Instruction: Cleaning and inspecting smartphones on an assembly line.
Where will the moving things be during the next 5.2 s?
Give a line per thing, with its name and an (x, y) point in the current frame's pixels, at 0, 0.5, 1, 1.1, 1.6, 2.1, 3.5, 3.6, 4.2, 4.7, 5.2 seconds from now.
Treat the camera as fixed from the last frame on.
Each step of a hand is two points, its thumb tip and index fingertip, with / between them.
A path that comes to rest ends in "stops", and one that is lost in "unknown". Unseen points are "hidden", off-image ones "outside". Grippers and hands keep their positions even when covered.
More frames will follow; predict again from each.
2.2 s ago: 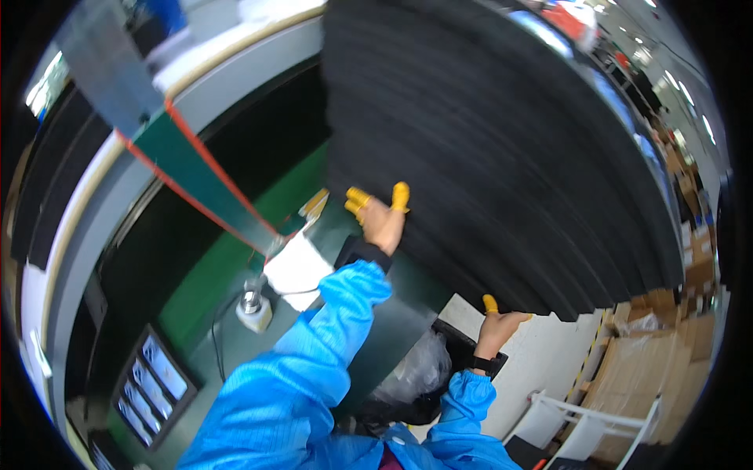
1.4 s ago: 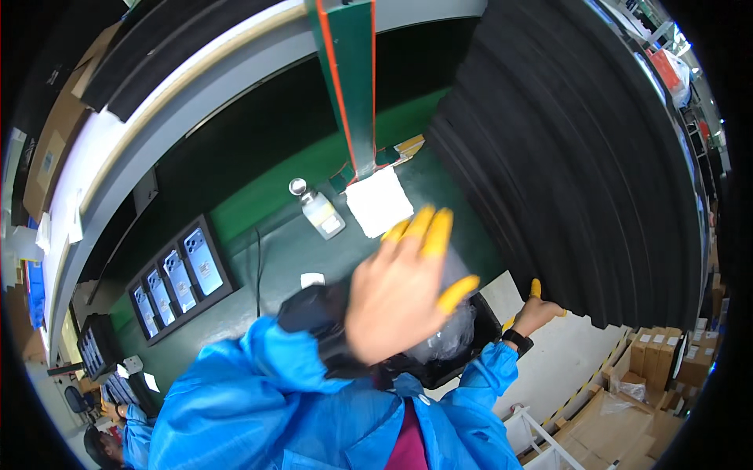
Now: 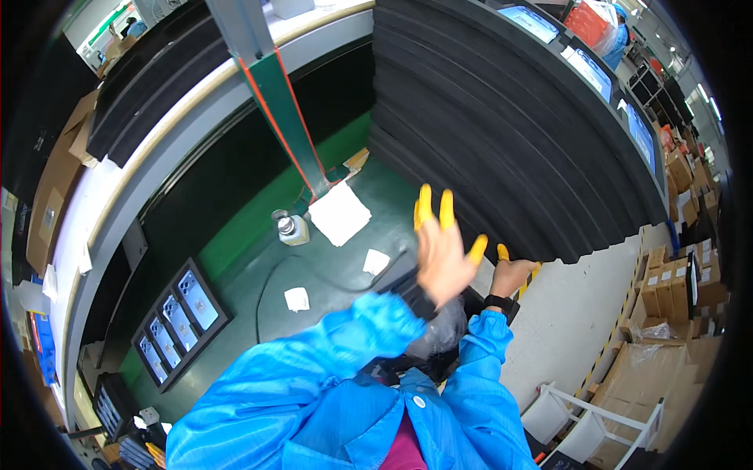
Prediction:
stack of black foam trays: (512, 141) (518, 134) (525, 110) (529, 100) (545, 99) (553, 102) (546, 74) stops
light blue smartphone: (152, 358) (152, 358) (152, 358) (152, 358) (152, 358) (152, 358) (152, 358) (152, 358) (152, 358) (152, 358) (159, 344)
light blue smartphone: (165, 342) (165, 342) (165, 342) (165, 342) (165, 342) (165, 342) (165, 342) (165, 342) (165, 342) (165, 342) (175, 323)
light blue smartphone: (179, 323) (179, 323) (179, 323) (179, 323) (179, 323) (179, 323) (179, 323) (179, 323) (179, 323) (179, 323) (192, 302)
light blue smartphone: (198, 300) (198, 300) (198, 300) (198, 300) (198, 300) (198, 300) (198, 300) (198, 300) (198, 300) (198, 300) (210, 282)
left hand: (478, 238)/(448, 194) (421, 167)/(392, 154) (453, 154)/(416, 143) (458, 140)/(424, 133) (498, 109)/(465, 101) (507, 102)/(479, 85) outside outside unknown
right hand: (505, 255)/(530, 257) (504, 262)/(531, 267) (526, 251)/(552, 247) (528, 240)/(555, 239) (561, 197)/(573, 197) (562, 171)/(581, 181) (451, 307)/(455, 295) (493, 288)/(502, 273) (514, 446)/(532, 453) (313, 456)/(308, 463) (228, 274)/(235, 258)

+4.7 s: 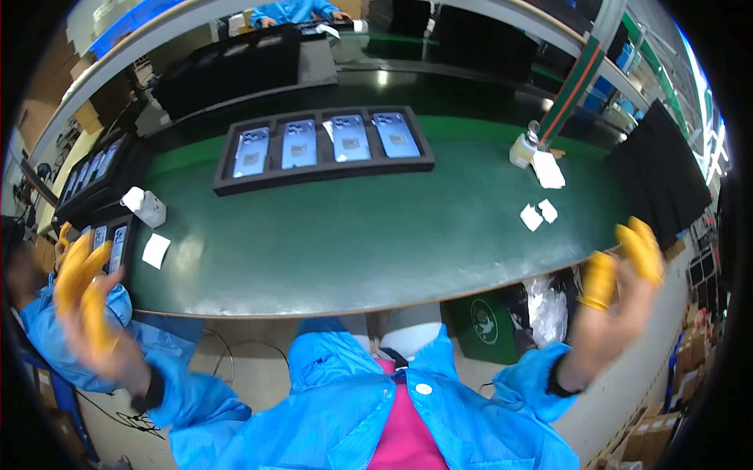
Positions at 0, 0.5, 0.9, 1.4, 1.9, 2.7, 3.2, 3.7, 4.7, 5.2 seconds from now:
black foam phone tray: (324, 147) (334, 155) (344, 207) (363, 262) (371, 250) stops
light blue smartphone: (251, 153) (263, 161) (257, 217) (256, 265) (279, 243) (279, 238) (282, 208) stops
light blue smartphone: (299, 143) (310, 154) (315, 208) (327, 266) (343, 245) (348, 243) (348, 243) (345, 240) (345, 202) (344, 201)
light blue smartphone: (349, 137) (359, 149) (372, 200) (401, 261) (408, 243) (412, 242) (412, 242) (411, 235) (401, 191) (401, 191)
light blue smartphone: (395, 134) (403, 145) (424, 190) (465, 253) (464, 234) (466, 231) (456, 210) (457, 199) stops
left hand: (93, 292)/(87, 256) (242, 165)/(227, 166) (227, 230)/(214, 224) (217, 286)/(206, 277) (239, 260)/(228, 251) (287, 196)/(274, 189) (343, 188)/(334, 183) (363, 201)/(347, 190) (377, 182)/(373, 157) (451, 279)/(460, 245)
right hand: (601, 259)/(622, 236) (424, 154)/(438, 149) (452, 204)/(461, 197) (489, 280)/(503, 272) (489, 259)/(501, 252) (450, 200)/(463, 181) (415, 178)/(423, 170) (384, 217)/(396, 183) (451, 243)/(455, 229) (460, 225)/(461, 221)

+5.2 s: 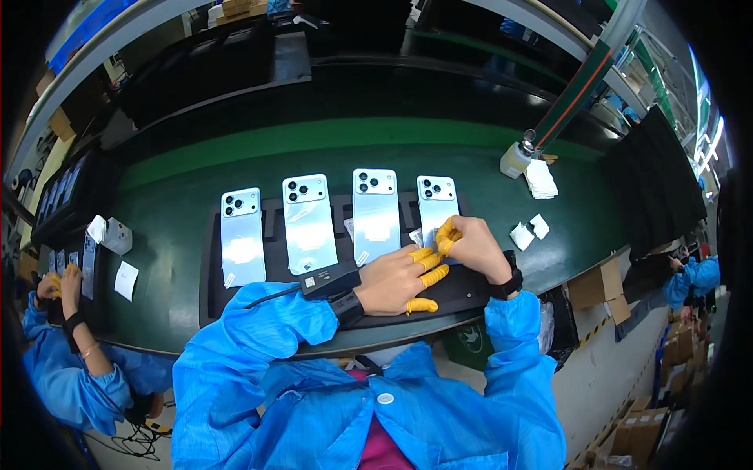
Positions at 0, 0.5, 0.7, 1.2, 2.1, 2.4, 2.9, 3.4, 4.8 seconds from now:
clear protective plastic films: (442, 240) (364, 234) (357, 214) (367, 223) (334, 217) (319, 238) (324, 230) (258, 175) (475, 156)
left hand: (432, 304)/(443, 267) (421, 355)/(438, 319) (388, 383)/(407, 355) (378, 310)/(380, 269) (339, 366)/(350, 340) (316, 312)/(318, 287) (331, 311)/(324, 269) (331, 317)/(323, 274) (273, 312)/(256, 277)
right hand: (443, 242)/(445, 236) (370, 243)/(373, 230) (369, 266)/(369, 251) (392, 229)/(395, 222) (314, 264)/(314, 248) (320, 252)/(322, 246) (327, 237)/(326, 240) (250, 224)/(245, 204) (538, 141)/(515, 124)

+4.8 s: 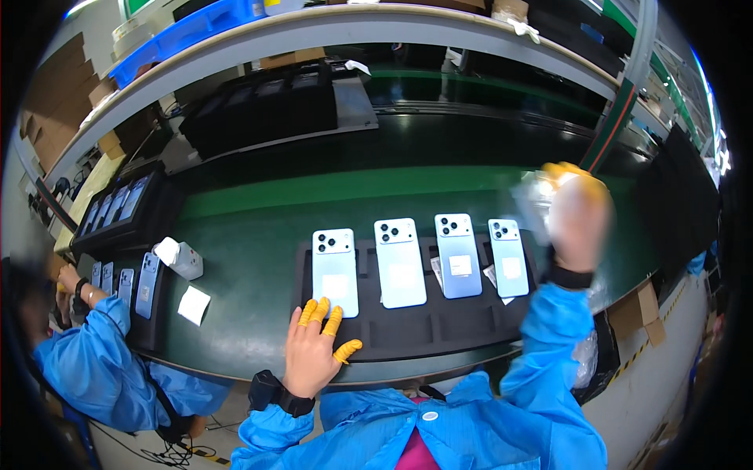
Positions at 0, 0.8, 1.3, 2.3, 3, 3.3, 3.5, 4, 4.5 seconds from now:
left hand: (355, 344)/(340, 311) (315, 325)/(293, 306) (285, 311)/(269, 304) (291, 315)/(279, 301) (287, 332)/(270, 317) stops
right hand: (586, 186)/(568, 172) (554, 338)/(546, 342) (575, 301)/(580, 296) (537, 285)/(545, 279) (541, 294)/(548, 287) stops

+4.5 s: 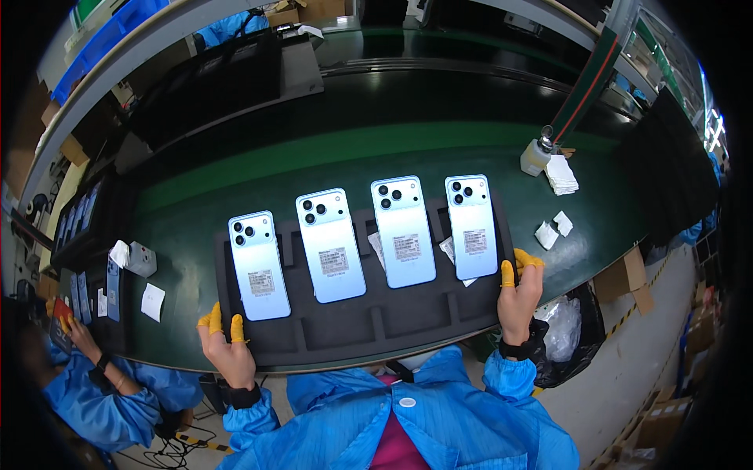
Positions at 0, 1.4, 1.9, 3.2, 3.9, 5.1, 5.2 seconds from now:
black foam phone tray: (367, 282) (360, 301) (361, 298) (372, 308) stops
light blue smartphone: (259, 267) (260, 283) stops
light blue smartphone: (331, 246) (329, 267) stops
light blue smartphone: (402, 231) (400, 254) stops
light blue smartphone: (472, 227) (465, 252) stops
small folded white wipe: (546, 235) (536, 232) (536, 233) (548, 143) (445, 214) (449, 214) (455, 223)
left hand: (235, 321)/(217, 307) (227, 334)/(211, 323) (218, 326)/(206, 313) (215, 314)/(208, 293) (451, 318)/(462, 286) (451, 314)/(457, 292) (449, 314)/(456, 293)
right hand: (507, 267)/(515, 257) (545, 243)/(546, 232) (538, 247)/(535, 237) (547, 151)/(544, 147) (458, 233)/(443, 222) (463, 234)/(452, 222) (465, 237)/(454, 225)

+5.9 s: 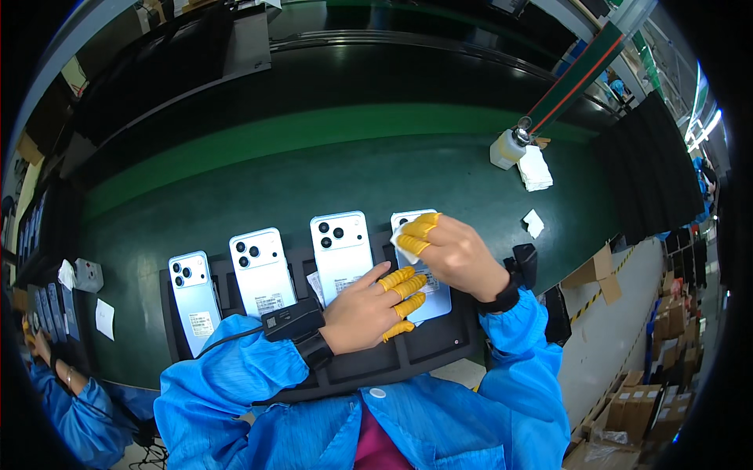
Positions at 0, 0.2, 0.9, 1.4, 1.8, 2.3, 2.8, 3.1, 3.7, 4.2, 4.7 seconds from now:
small folded white wipe: (405, 244) (440, 240) (368, 246) (356, 248) (377, 240) (349, 257) (321, 235) (254, 245) (299, 260) (305, 257) (281, 286)
left hand: (403, 326)/(414, 301) (401, 327)/(417, 300) (373, 339)/(379, 295) (343, 334)/(356, 303) (336, 335)/(357, 302) (338, 334)/(355, 308) (315, 348)/(321, 311) unknown
right hand: (425, 253)/(409, 244) (452, 249)/(441, 242) (389, 251)/(375, 247) (377, 255)/(366, 251) (396, 247)/(387, 244) (370, 269)/(363, 263) (348, 244)/(335, 239) (271, 250)/(259, 247) (316, 266)/(307, 263) (318, 261)/(311, 259) (302, 289)/(290, 285)

